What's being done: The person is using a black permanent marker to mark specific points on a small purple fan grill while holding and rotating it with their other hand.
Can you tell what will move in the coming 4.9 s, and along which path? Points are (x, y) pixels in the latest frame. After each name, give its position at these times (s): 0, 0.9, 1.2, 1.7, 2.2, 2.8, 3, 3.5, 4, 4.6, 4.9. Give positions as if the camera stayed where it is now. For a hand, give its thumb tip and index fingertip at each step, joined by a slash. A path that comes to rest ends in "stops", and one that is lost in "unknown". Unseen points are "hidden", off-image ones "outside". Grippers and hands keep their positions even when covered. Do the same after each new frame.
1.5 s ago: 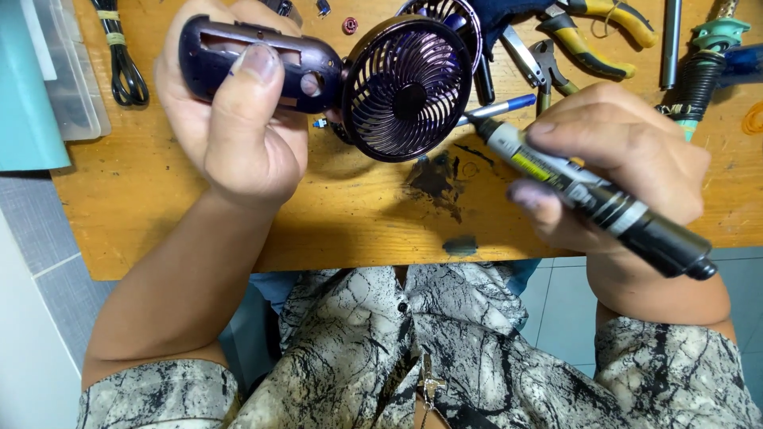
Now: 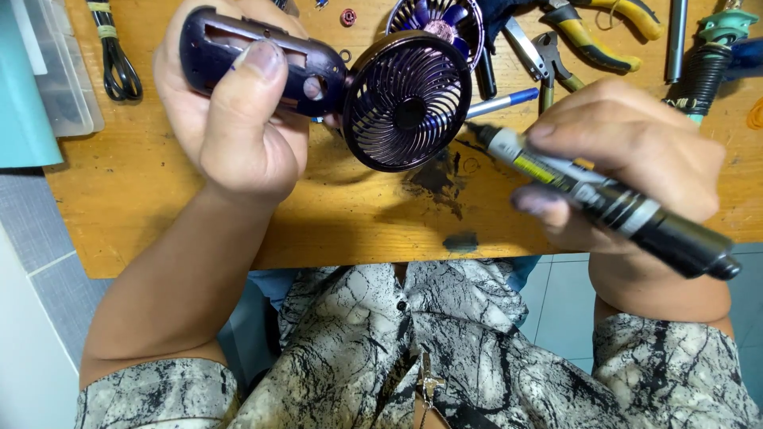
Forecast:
purple fan housing with grill and handle: (342, 91) (340, 94) (343, 97) (347, 97) (345, 102) (346, 105) (347, 107) (351, 112) (354, 121) (360, 126) (356, 129)
black permanent marker: (602, 200) (602, 206) (599, 210) (600, 216) (609, 216) (608, 213) (605, 213) (612, 213) (654, 140) (651, 117) (615, 122)
left hand: (271, 54)/(278, 50) (275, 45)/(274, 59) (284, 37)/(288, 53) (289, 35)/(283, 51) (289, 39)/(285, 53) (293, 41)/(287, 56) (297, 44)/(293, 59) (305, 46)/(306, 63) (304, 67)/(278, 73) (314, 84)/(276, 94) (307, 83)/(269, 96)
right hand: (526, 194)/(540, 152) (523, 196)/(541, 147) (529, 195)/(542, 156) (525, 202)/(538, 162) (533, 206)/(543, 163) (531, 203)/(544, 156) (530, 201)/(542, 157) (534, 202)/(545, 149) (597, 148)/(613, 99) (583, 118)/(596, 56) (567, 123)/(598, 62)

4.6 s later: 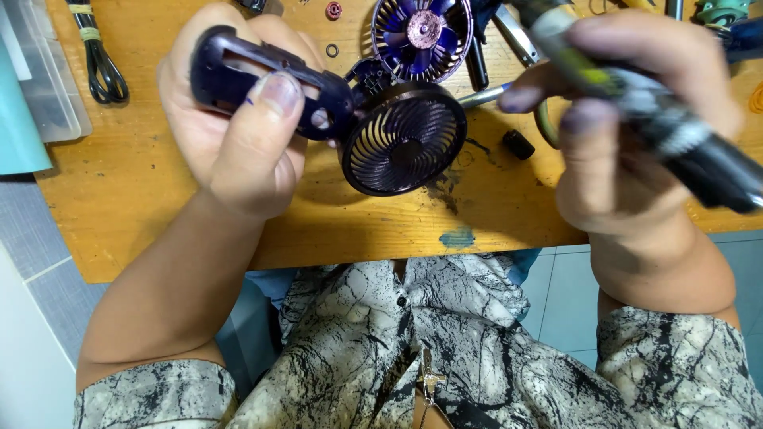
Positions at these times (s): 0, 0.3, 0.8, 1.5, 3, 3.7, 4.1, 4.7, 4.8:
purple fan housing with grill and handle: (345, 123) (341, 126) (336, 115) (342, 120) (368, 131) (355, 114) (358, 119) (363, 126) (362, 126)
black permanent marker: (644, 105) (606, 111) (613, 188) (601, 188) (601, 190) (616, 191) (619, 186) (610, 185) (617, 186)
left hand: (293, 81)/(257, 93) (286, 81)/(250, 95) (289, 46)/(286, 65) (307, 51)/(306, 70) (352, 61)/(334, 79) (323, 42)/(311, 63) (330, 50)/(318, 66) (337, 57)/(323, 73) (335, 56)/(321, 73)
right hand: (574, 108)/(586, 43) (557, 114)/(588, 49) (535, 194)/(526, 138) (521, 193)/(515, 139) (519, 198)/(512, 132) (536, 195)/(525, 140) (541, 190)/(528, 138) (528, 191)/(529, 126) (534, 188)/(532, 128)

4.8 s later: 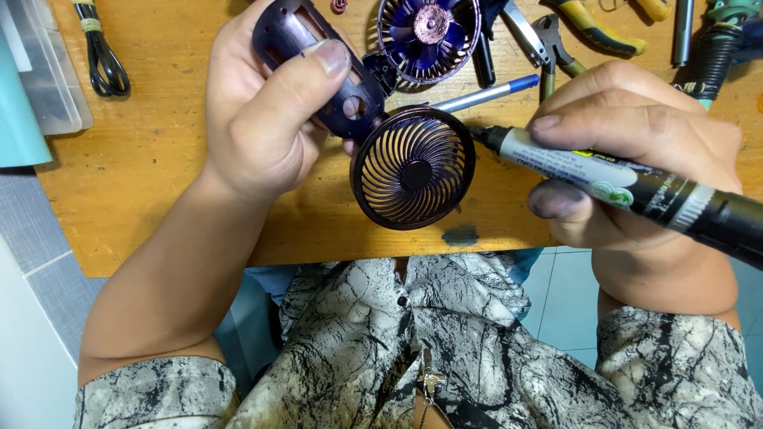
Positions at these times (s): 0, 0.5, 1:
purple fan housing with grill and handle: (370, 124) (369, 87) (396, 71)
black permanent marker: (629, 188) (685, 178) (615, 115)
left hand: (343, 52)/(329, 70) (320, 32)/(304, 49) (340, 47)/(307, 93)
right hand: (544, 189)/(543, 128) (608, 179)/(603, 111) (571, 149)/(581, 113)

